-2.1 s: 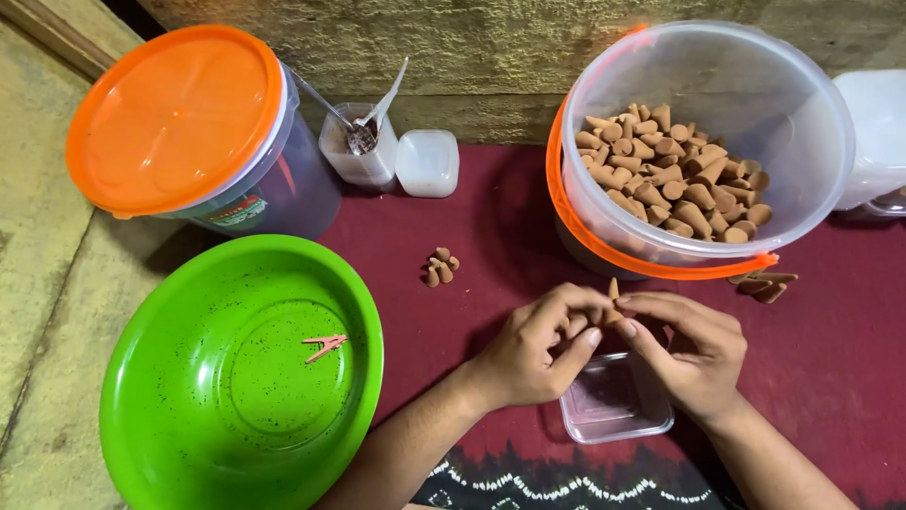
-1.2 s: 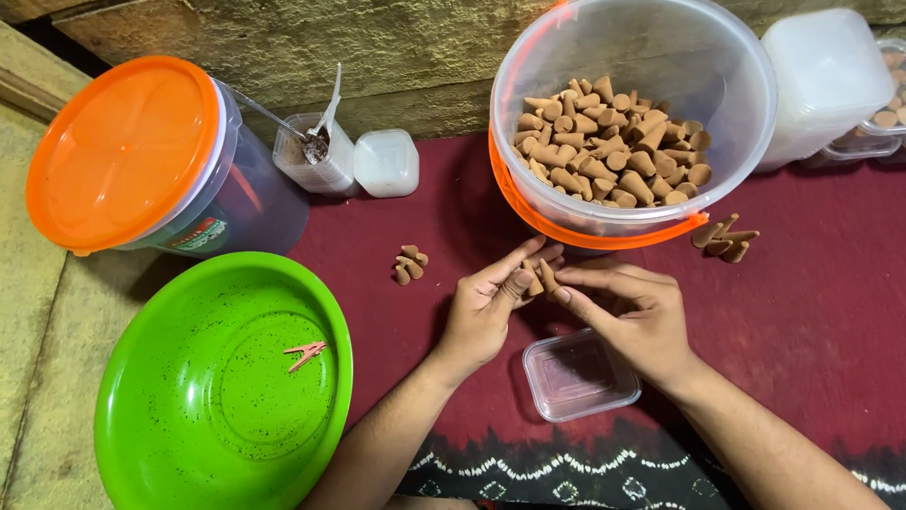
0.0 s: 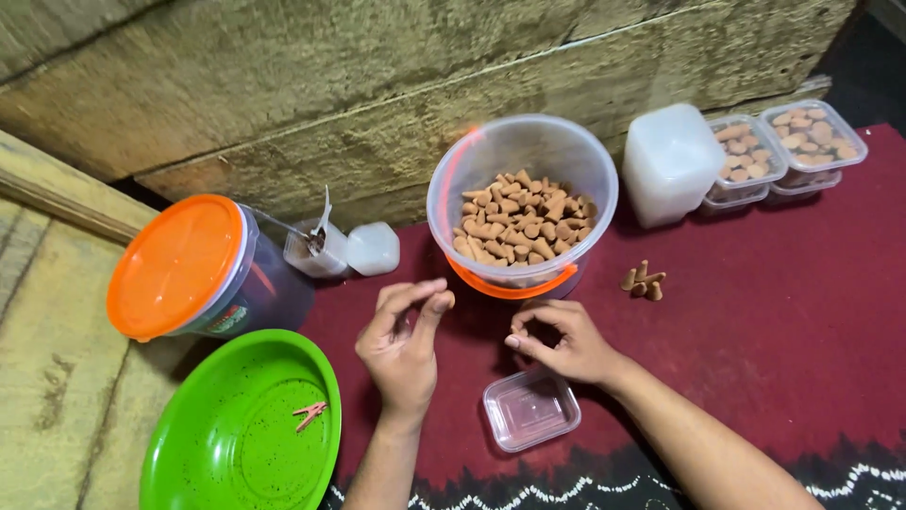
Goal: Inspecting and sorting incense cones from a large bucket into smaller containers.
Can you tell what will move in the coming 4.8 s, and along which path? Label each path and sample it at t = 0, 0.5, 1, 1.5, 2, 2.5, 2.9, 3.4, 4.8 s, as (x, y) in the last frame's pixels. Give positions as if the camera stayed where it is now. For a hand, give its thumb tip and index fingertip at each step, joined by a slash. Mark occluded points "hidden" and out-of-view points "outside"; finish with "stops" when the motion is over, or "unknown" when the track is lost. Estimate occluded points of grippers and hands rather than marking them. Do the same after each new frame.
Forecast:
brown incense cone: (515, 339) hidden hidden hidden (507, 320) (506, 314) (494, 316) (496, 322) (548, 324)
brown incense cone: hidden hidden hidden (506, 167) (445, 279) (468, 313) (491, 323) (492, 325) (538, 314)
left hand: (448, 294)/(437, 284) (500, 193)/(501, 191) (481, 179)/(481, 181) (485, 171)/(493, 161) (431, 290)/(428, 282) (447, 308)/(456, 305) (483, 319)/(477, 298) (483, 314)/(480, 296) (487, 305)/(489, 299)
right hand: (510, 339)/(512, 333) (523, 334)/(527, 337) (528, 334)/(532, 337) (524, 331)/(523, 330) (509, 326)/(505, 314) (502, 322)/(506, 310) (502, 323)/(503, 315) (512, 328)/(506, 317) (552, 318)/(556, 322)

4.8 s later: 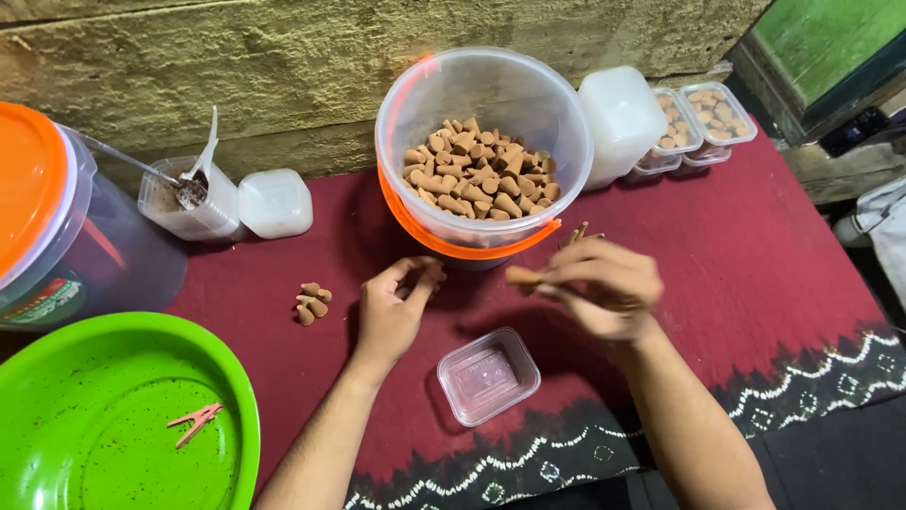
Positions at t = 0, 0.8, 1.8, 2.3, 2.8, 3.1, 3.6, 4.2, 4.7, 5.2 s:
clear bucket of incense cones with orange handle: (483, 156) (483, 156) (483, 156) (483, 156) (494, 157) (481, 191) (474, 249) (488, 242) (477, 258) (477, 248)
brown incense cone: (535, 288) (604, 216) (597, 230) hidden hidden hidden (607, 227) stops
brown incense cone: (522, 276) (601, 208) (589, 228) hidden hidden hidden hidden hidden (597, 227) (597, 227)
left hand: (438, 272)/(439, 265) (434, 269)/(436, 264) (440, 271)/(441, 266) (437, 267)/(436, 258) (421, 258)/(422, 249) (392, 280)/(349, 218) (403, 348)/(329, 271) (432, 336)/(335, 217) (522, 285)/(544, 272) (498, 261)/(514, 256)
right hand: (538, 281)/(543, 285) (603, 207)/(604, 200) (601, 220)/(594, 212) (545, 239)/(592, 168) (535, 249)/(583, 182) (584, 271)/(599, 220) (588, 323)/(611, 267) (589, 313)/(592, 183) (580, 322)/(584, 210) (574, 320)/(590, 193)

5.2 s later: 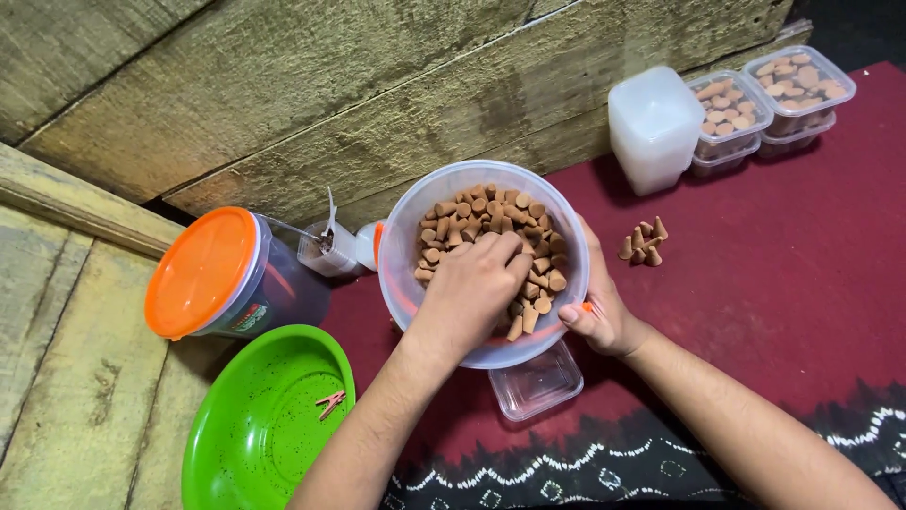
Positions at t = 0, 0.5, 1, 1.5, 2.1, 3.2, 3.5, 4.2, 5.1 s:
clear bucket of incense cones with orange handle: (484, 264) (482, 266) (483, 262) (490, 211) (486, 204) stops
short brown incense cone: hidden hidden hidden hidden hidden (511, 328) (506, 328) (508, 330) (480, 320)
left hand: (504, 272)/(517, 267) (520, 289)/(526, 278) (505, 291)/(521, 288) (484, 239)/(479, 222) (446, 219)/(433, 198) (506, 326)/(510, 321) (510, 336)/(505, 309) (512, 342)/(505, 320) (486, 330)/(486, 317)
right hand: (555, 318)/(566, 204) (554, 319)/(563, 207) (558, 313)/(570, 206) (551, 262)/(548, 223) (540, 271)/(551, 210) (506, 333)/(505, 318) (510, 331)/(503, 315) (500, 328)/(501, 319) (501, 339)/(493, 321)

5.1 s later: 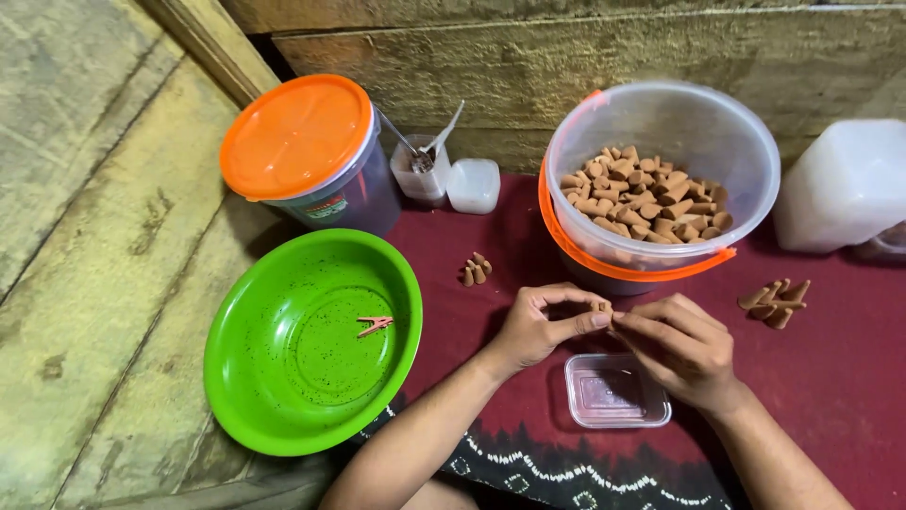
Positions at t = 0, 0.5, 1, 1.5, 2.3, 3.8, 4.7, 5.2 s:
clear bucket of incense cones with orange handle: (657, 186) (657, 186) (657, 186) (657, 186) (657, 186) (636, 228) (648, 241) (651, 244)
short brown incense cone: (600, 307) (507, 296) (498, 292) (491, 289) (485, 290) hidden hidden hidden
left hand: (606, 321)/(607, 307) (515, 297)/(512, 288) (489, 294)/(492, 289) (483, 294)/(490, 284) (490, 298)/(468, 292) (568, 281)/(516, 191) (591, 308)/(519, 205) (597, 315)/(519, 210)
right hand: (618, 336)/(619, 316) (643, 331)/(639, 324) (648, 340)/(639, 331) (653, 337)/(642, 323) (654, 327)/(645, 311) (724, 264)/(719, 204) (724, 292)/(729, 215) (729, 308)/(741, 218)

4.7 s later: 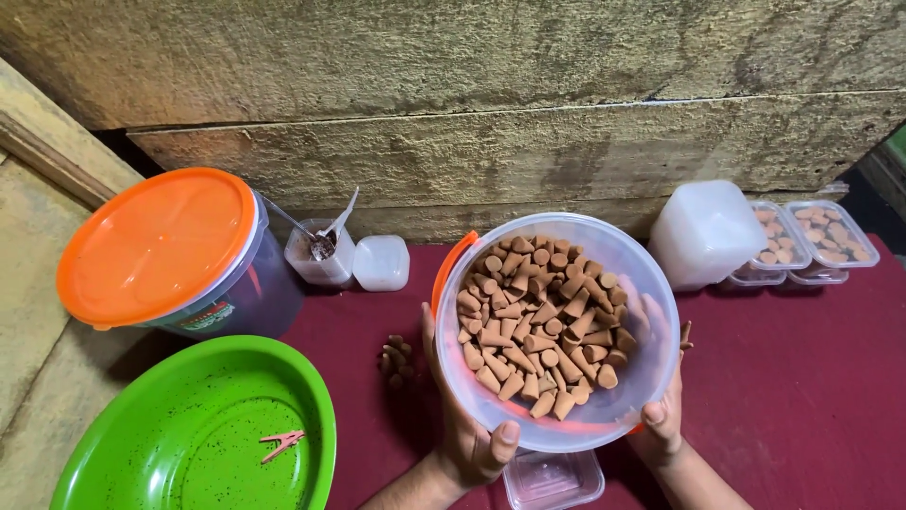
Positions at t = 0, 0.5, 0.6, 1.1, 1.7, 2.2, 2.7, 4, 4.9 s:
clear bucket of incense cones with orange handle: (556, 333) (560, 337) (562, 336) (561, 351) (536, 366) (516, 368) (509, 367) (514, 359) (519, 314)
left hand: (513, 429)/(425, 313) (521, 435)/(426, 318) (525, 436)/(425, 316) (547, 466)/(440, 341) (544, 473)/(445, 350) (527, 466)/(427, 356) (512, 464)/(412, 352) (510, 453)/(418, 349) (504, 400)/(420, 305)
right hand: (632, 375)/(621, 291) (640, 395)/(632, 297) (645, 398)/(637, 298) (677, 370)/(709, 283) (591, 282)/(556, 244) (576, 271)/(572, 268) (613, 303)/(622, 291) (569, 278)/(591, 299) (729, 268)/(716, 230)

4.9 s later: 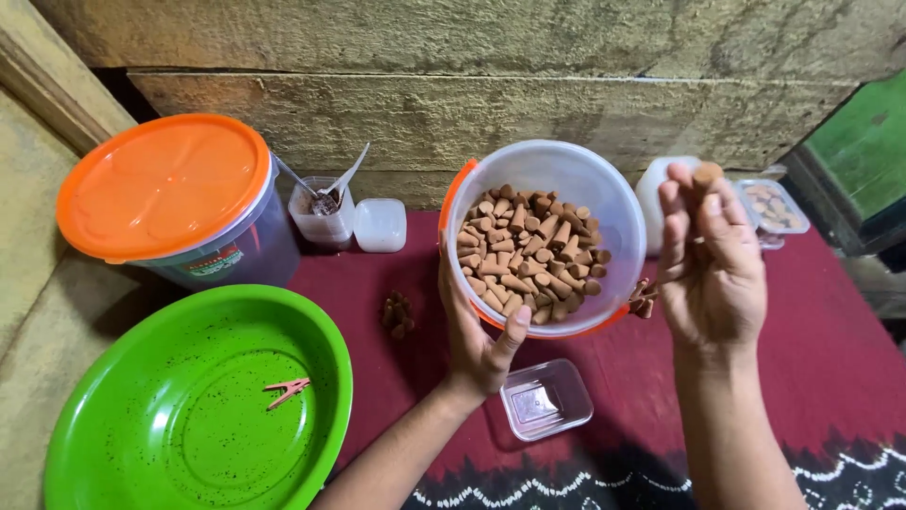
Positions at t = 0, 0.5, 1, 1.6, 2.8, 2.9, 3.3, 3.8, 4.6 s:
clear bucket of incense cones with orange handle: (544, 239) (560, 217) (571, 205) (571, 195) stops
long brown incense cone: hidden (615, 279) (615, 328) (611, 339) (604, 341) (604, 340) (606, 333) (608, 339) (579, 330)
long brown incense cone: (705, 177) (629, 289) (629, 333) (625, 342) (616, 348) (617, 346) (620, 340) (618, 341) hidden
left hand: (529, 314)/(450, 235) (523, 268)/(459, 213) (521, 241)/(463, 207) (571, 342)/(566, 334) (604, 354)/(614, 348) (605, 352)/(613, 347) (601, 346)/(611, 345) (610, 354)/(629, 351) (574, 352)/(574, 322)
right hand: (712, 204)/(703, 173) (634, 254)/(616, 244) (669, 290)/(593, 280) (661, 303)/(590, 286) (667, 310)/(578, 292) (669, 311)/(581, 291) (678, 312)/(583, 292) (675, 312)/(582, 293) (690, 294)/(613, 269)

